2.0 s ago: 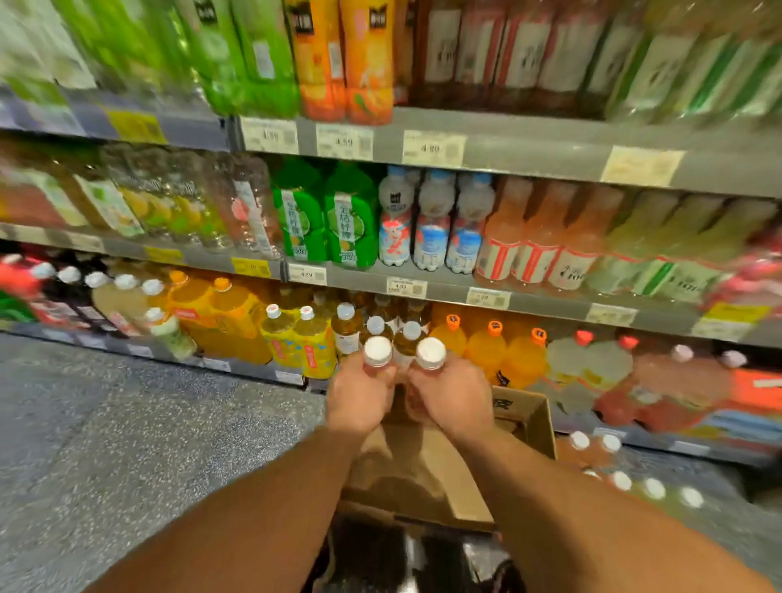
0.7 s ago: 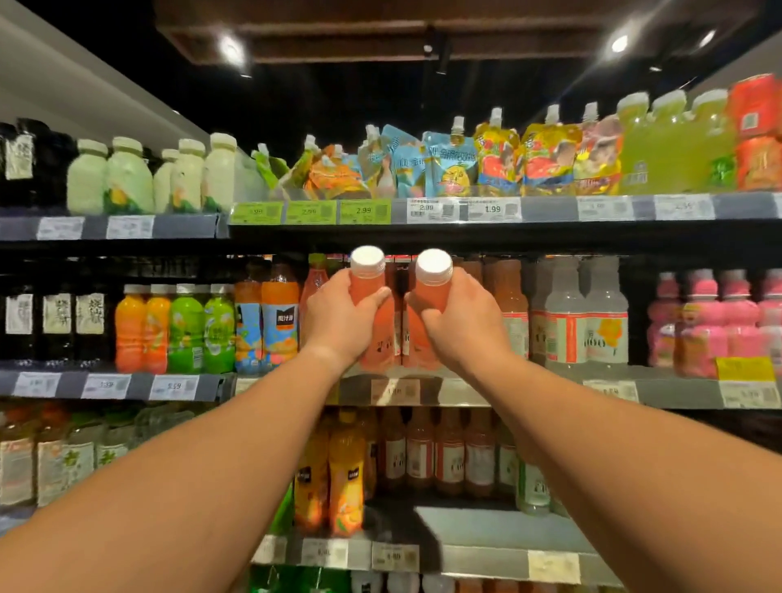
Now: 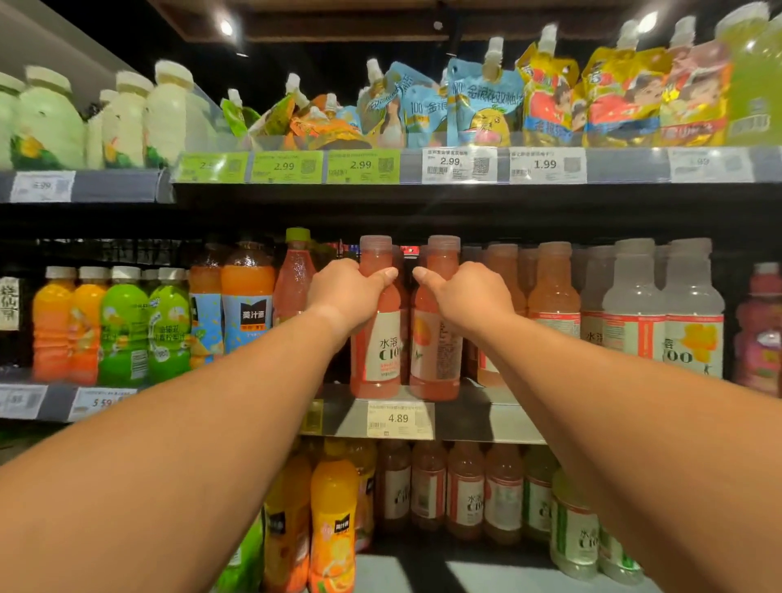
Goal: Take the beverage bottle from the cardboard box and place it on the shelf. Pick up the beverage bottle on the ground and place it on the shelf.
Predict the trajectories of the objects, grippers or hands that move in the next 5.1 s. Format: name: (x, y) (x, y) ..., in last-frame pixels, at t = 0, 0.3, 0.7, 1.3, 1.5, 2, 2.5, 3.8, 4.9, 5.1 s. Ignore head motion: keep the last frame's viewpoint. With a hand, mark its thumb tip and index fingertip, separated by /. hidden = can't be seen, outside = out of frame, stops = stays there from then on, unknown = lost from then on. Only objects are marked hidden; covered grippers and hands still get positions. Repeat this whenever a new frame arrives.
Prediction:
left hand: (394, 263)/(381, 282) (397, 266)/(378, 286) (410, 285)/(360, 265) (613, 369)/(513, 322) (715, 458)/(574, 381) outside/(622, 542) outside outside outside outside
right hand: (415, 265)/(441, 292) (406, 273)/(436, 297) (418, 283)/(471, 279) (724, 414)/(767, 405) outside outside outside outside outside outside

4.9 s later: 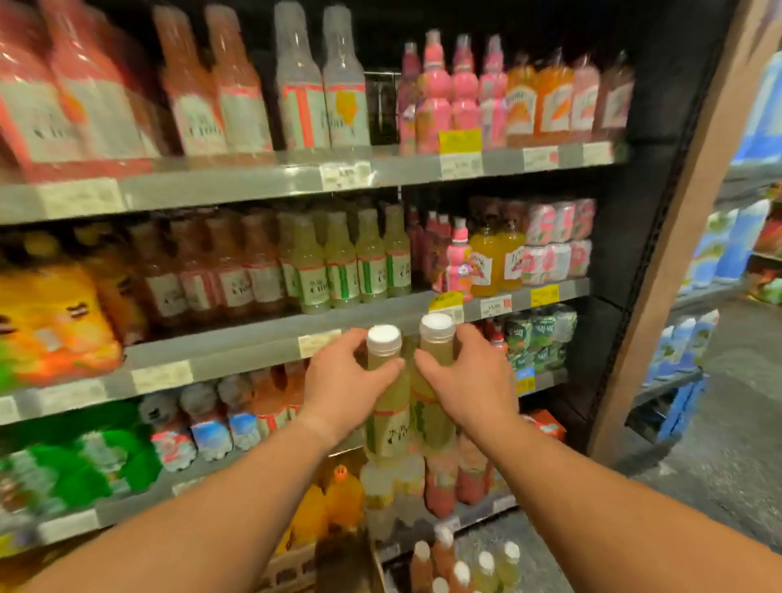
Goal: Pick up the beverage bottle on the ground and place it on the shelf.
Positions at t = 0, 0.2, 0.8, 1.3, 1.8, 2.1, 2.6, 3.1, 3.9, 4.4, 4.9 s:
green C100 drink bottle: (387, 394) (333, 336) (378, 254) (381, 263) (381, 265) (382, 250) stops
green C100 drink bottle: (434, 383) (388, 325) (409, 246) (411, 261) (409, 259) (410, 253) stops
green C100 drink bottle: (485, 572) (485, 572) (485, 572) (485, 572) (485, 572) (485, 572) (485, 572) (487, 572) (489, 572) (500, 546) (459, 447)
green C100 drink bottle: (508, 565) (508, 565) (508, 565) (508, 565) (508, 565) (508, 565) (508, 565) (508, 565) (507, 561) (515, 536) (488, 425)
left hand: (403, 358)/(386, 339) (349, 292)/(332, 278) (389, 239)/(376, 221) (388, 229)/(379, 243) (393, 234)/(369, 237) (389, 222)/(357, 206) (441, 334)/(405, 310) (496, 535)/(473, 514) (486, 569)/(479, 554) (499, 539)/(497, 530) (474, 428)/(462, 404)
right hand: (417, 348)/(440, 339) (366, 282)/(394, 275) (403, 230)/(414, 212) (407, 235)/(417, 241) (396, 230)/(422, 223) (409, 227)/(437, 226) (446, 341)/(477, 330) (514, 538)/(531, 531) (500, 561)/(520, 551) (512, 533)/(520, 528) (477, 415)/(490, 411)

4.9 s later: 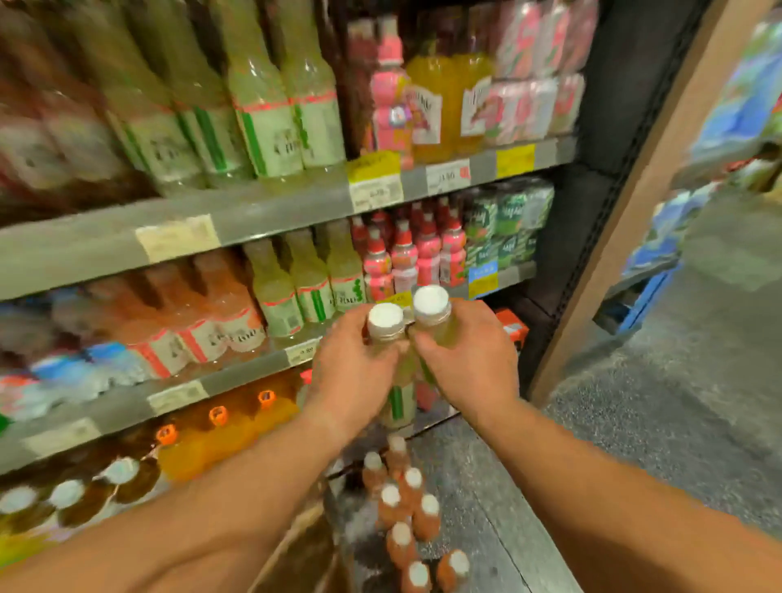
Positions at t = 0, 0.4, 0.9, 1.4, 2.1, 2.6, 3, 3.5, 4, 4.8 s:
green C100 drink bottle: (392, 367) outside outside (103, 102) (136, 118) (149, 111) stops
green C100 drink bottle: (431, 336) (87, 179) (59, 58) (191, 107) (204, 116) (211, 109) stops
orange C100 drink bottle: (417, 578) (417, 578) (417, 578) (417, 578) (417, 578) (417, 578) (417, 578) (417, 578) (421, 576) (402, 532)
orange C100 drink bottle: (452, 571) (452, 571) (452, 571) (452, 571) (452, 571) (452, 571) (452, 571) (452, 571) (445, 566) (423, 520)
left hand: (406, 344)/(391, 312) outside outside (90, 31)/(58, 16) (117, 50)/(83, 72) (104, 99)/(58, 71) (347, 392)/(313, 366) (417, 495)/(402, 484) (432, 578)/(421, 557) (414, 540)/(408, 525)
right hand: (411, 326)/(432, 319) outside/(103, 97) outside (131, 51)/(186, 47) (164, 69)/(177, 78) (134, 78)/(217, 88) (355, 397)/(393, 389) (438, 477)/(459, 463) (435, 573)/(451, 545) (423, 502)/(424, 494)

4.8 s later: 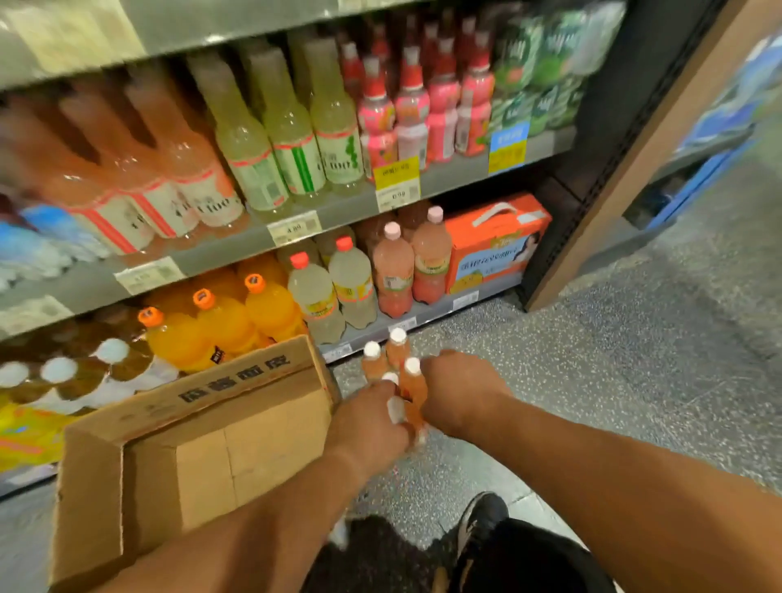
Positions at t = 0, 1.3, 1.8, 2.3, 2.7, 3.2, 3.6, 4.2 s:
orange C100 drink bottle: (400, 413) outside outside outside stops
orange C100 drink bottle: (422, 403) outside outside outside stops

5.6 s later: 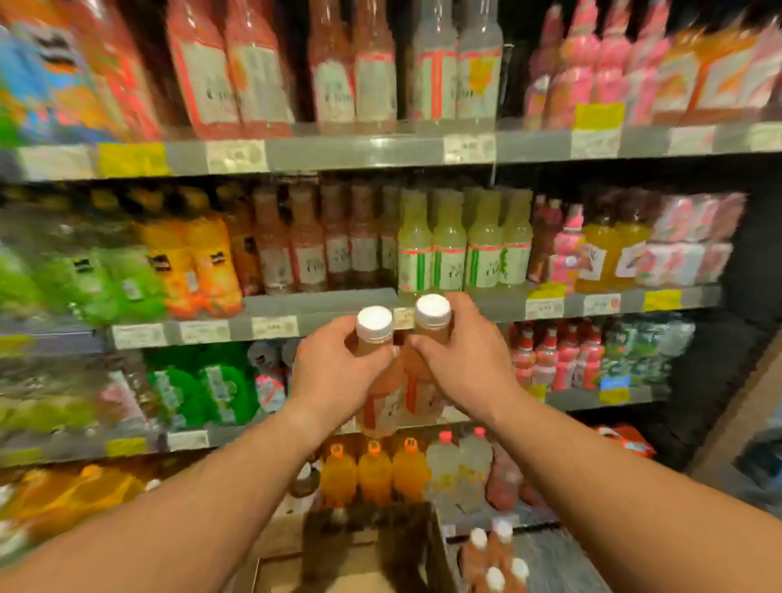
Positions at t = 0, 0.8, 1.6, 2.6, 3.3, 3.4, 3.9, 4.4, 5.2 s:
orange C100 drink bottle: (378, 373) (328, 239) (341, 245) (341, 233) stops
orange C100 drink bottle: (428, 359) (358, 237) (370, 243) (373, 233) stops
orange C100 drink bottle: (492, 581) (492, 581) (492, 581) (492, 581) (492, 581) (492, 581) (492, 584) (502, 548) (390, 343)
orange C100 drink bottle: (517, 577) (517, 577) (517, 577) (517, 577) (517, 577) (517, 577) (515, 577) (526, 541) (437, 341)
left hand: (399, 349)/(383, 329) (330, 216)/(321, 220) (329, 221)/(330, 225) (492, 421)/(473, 393) (529, 577)/(517, 573) (520, 579)/(512, 570) (501, 590)/(491, 577) (506, 551)/(503, 552) (408, 311)/(392, 312)
right hand: (411, 333)/(433, 307) (360, 227)/(365, 217) (361, 218)/(368, 214) (495, 424)/(524, 405) (553, 574)/(574, 557) (542, 571)/(562, 554) (508, 573)/(517, 569) (515, 533)/(527, 538) (416, 304)/(446, 305)

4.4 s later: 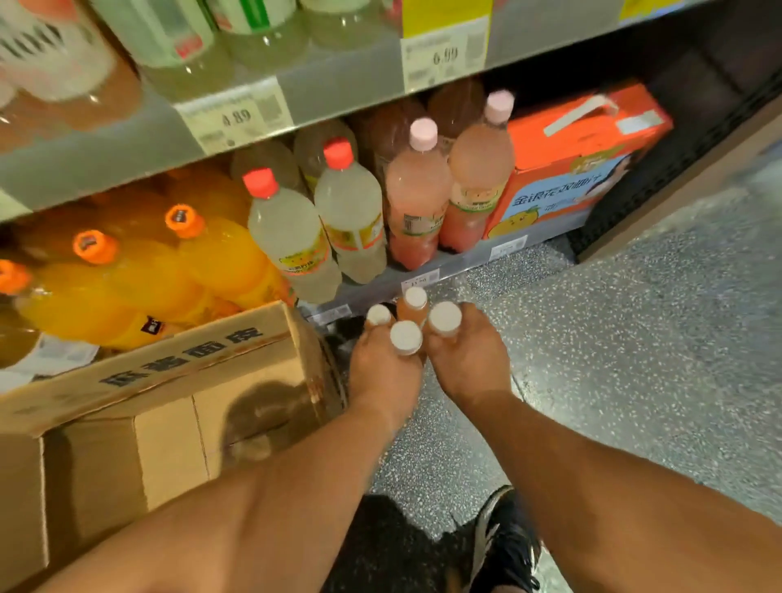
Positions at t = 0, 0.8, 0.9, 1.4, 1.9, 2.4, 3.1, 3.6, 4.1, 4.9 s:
orange C100 drink bottle: (379, 320) (379, 320) (379, 320) (379, 320) (379, 320) (379, 320) (379, 320) (379, 320) (378, 324) (388, 289)
orange C100 drink bottle: (414, 307) (414, 307) (414, 307) (414, 307) (414, 307) (414, 307) (414, 307) (414, 307) (414, 309) (431, 272)

